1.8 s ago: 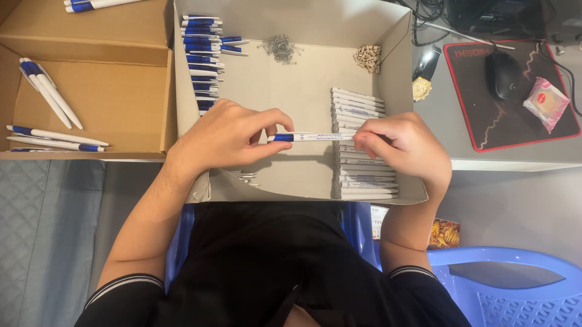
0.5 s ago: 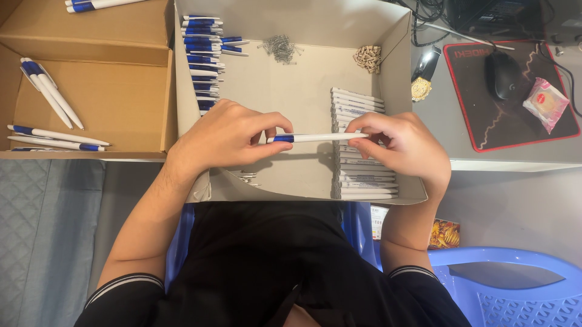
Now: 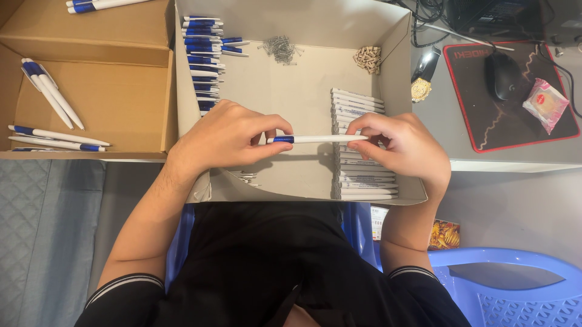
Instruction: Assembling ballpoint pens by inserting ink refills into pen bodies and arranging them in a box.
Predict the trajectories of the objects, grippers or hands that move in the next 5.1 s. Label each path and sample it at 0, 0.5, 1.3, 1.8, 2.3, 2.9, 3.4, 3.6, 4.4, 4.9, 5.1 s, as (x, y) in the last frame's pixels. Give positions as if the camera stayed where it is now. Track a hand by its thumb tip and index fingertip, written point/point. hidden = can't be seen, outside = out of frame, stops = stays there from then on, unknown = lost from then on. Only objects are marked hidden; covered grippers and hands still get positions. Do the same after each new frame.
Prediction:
left hand: (284, 145)/(285, 137) (285, 147)/(295, 131) (283, 146)/(290, 130) (286, 142)/(290, 132) (284, 139)/(288, 135) (284, 134)/(283, 143) (284, 133)/(277, 147) (285, 131)/(291, 140) (284, 145)/(291, 129) stops
right hand: (357, 143)/(346, 133) (358, 140)/(347, 133) (357, 132)/(352, 145) (356, 129)/(361, 153) (357, 132)/(353, 145) (357, 138)/(347, 137) (355, 141)/(347, 133) (357, 141)/(350, 132) (360, 127)/(359, 145) (358, 128)/(358, 145) (357, 129)/(354, 142)

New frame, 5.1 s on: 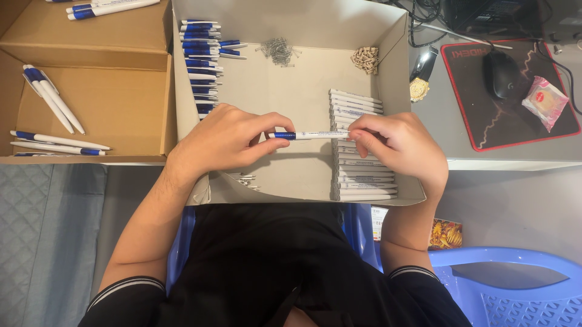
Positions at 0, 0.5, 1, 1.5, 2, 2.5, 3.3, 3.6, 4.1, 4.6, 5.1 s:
left hand: (283, 144)/(289, 132) (283, 139)/(288, 135) (282, 135)/(285, 140) (283, 135)/(277, 146) (286, 141)/(288, 139) (284, 150)/(290, 131) (283, 143)/(288, 135) (283, 140)/(288, 136) (284, 135)/(281, 145) (284, 135)/(273, 149) (285, 153)/(292, 135)
right hand: (355, 130)/(352, 142) (354, 133)/(347, 136) (352, 138)/(347, 135) (353, 141)/(348, 134) (354, 137)/(348, 135) (356, 128)/(356, 144) (356, 133)/(349, 138) (356, 137)/(348, 135) (354, 141)/(347, 133) (355, 141)/(349, 133) (356, 130)/(355, 141)

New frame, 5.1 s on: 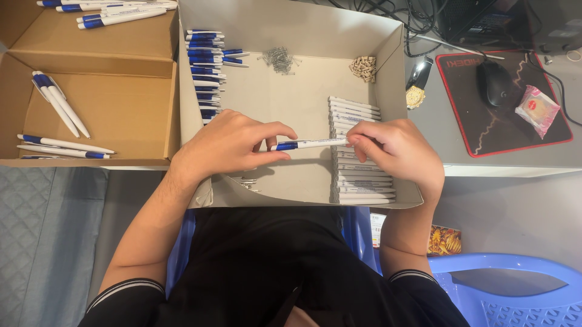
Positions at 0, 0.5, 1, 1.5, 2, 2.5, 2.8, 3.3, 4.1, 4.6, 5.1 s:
left hand: (285, 158)/(292, 140) (284, 152)/(289, 141) (283, 144)/(288, 142) (283, 138)/(282, 147) (282, 138)/(273, 153) (285, 159)/(288, 139) (284, 152)/(285, 137) (283, 140)/(282, 143) (281, 135)/(269, 153) (281, 137)/(264, 156) (282, 137)/(270, 158)
right hand: (354, 135)/(353, 146) (353, 141)/(345, 139) (351, 142)/(346, 136) (352, 144)/(347, 135) (352, 145)/(348, 136) (352, 143)/(349, 137) (351, 144)/(348, 136) (352, 144)/(348, 135) (350, 143)/(348, 136) (352, 144)/(356, 141) (353, 141)/(356, 140)

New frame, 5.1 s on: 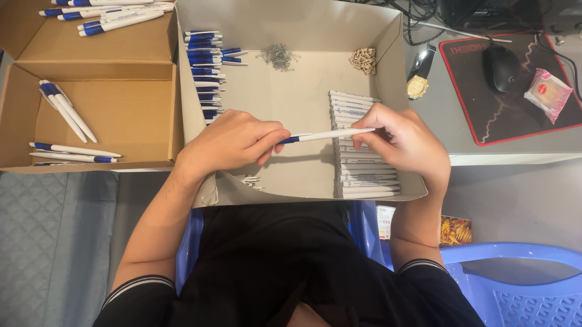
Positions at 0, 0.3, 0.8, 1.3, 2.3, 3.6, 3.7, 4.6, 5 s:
white pen barrel: (336, 134) (336, 127) (337, 127) (339, 118) (333, 133) stops
blue pen top with white clip: (288, 140) (287, 127) (287, 129) (280, 112) (290, 61) (335, 39) (313, 35) (241, 70) (238, 64)
left hand: (283, 133)/(272, 154) (287, 148)/(296, 120) (284, 132)/(284, 135) (278, 115)/(284, 116) (285, 66)/(286, 60) (309, 32)/(316, 41) (285, 31)/(291, 36) (237, 73)/(226, 62) (231, 62)/(224, 58)
right hand: (355, 134)/(358, 133) (356, 132)/(358, 130) (357, 130)/(358, 128) (359, 125)/(351, 119) (355, 134)/(353, 131) stops

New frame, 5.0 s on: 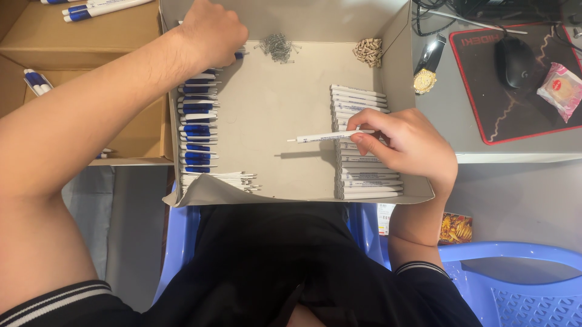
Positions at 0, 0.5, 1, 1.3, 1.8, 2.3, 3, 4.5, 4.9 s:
white pen barrel: (334, 135) (335, 134) (341, 124) (342, 125) (349, 122) (348, 120) (356, 117) stops
thin white ink refill: (292, 140) (293, 138) hidden hidden hidden (314, 117) (298, 117) (249, 153) (232, 173)
left hand: (229, 53)/(222, 48) (251, 60)/(239, 48) (310, 138)/(309, 115) (301, 120)/(287, 119) (299, 113)/(292, 121) (292, 119)/(307, 107) (264, 120)/(267, 117) (229, 140)/(229, 142) (214, 157)/(215, 160)
right hand: (357, 135)/(354, 133) (356, 134)/(355, 132) (364, 128)/(358, 126) (363, 128)/(360, 126) (351, 128)/(346, 110) (338, 123)/(323, 102) (345, 116)/(324, 112) stops

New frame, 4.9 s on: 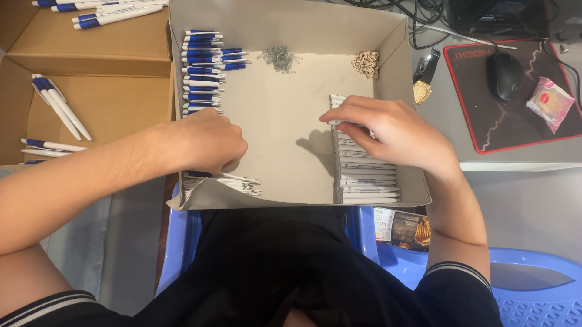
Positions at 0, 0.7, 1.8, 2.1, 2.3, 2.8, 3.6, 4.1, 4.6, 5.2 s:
white pen barrel: (354, 126) (353, 125) (350, 136) (348, 137) (344, 139) (342, 130) (342, 120) (351, 89) (353, 102) (364, 106)
left hand: (215, 161)/(216, 164) (206, 165)/(208, 167) (310, 142)/(312, 149) (313, 146)/(313, 151) (311, 145)/(312, 152) (307, 144)/(316, 148) (304, 139)/(316, 137) (323, 137)/(331, 127) (346, 127)/(348, 137) (363, 129)/(351, 147)
right hand: (343, 124)/(325, 122) (342, 122)/(324, 121) (335, 140)/(331, 139) (331, 138)/(326, 141) (331, 140)/(327, 143) (339, 135)/(333, 131) (343, 123)/(335, 116) (355, 79)/(352, 86) (355, 72)/(363, 113) (355, 79)/(368, 122)

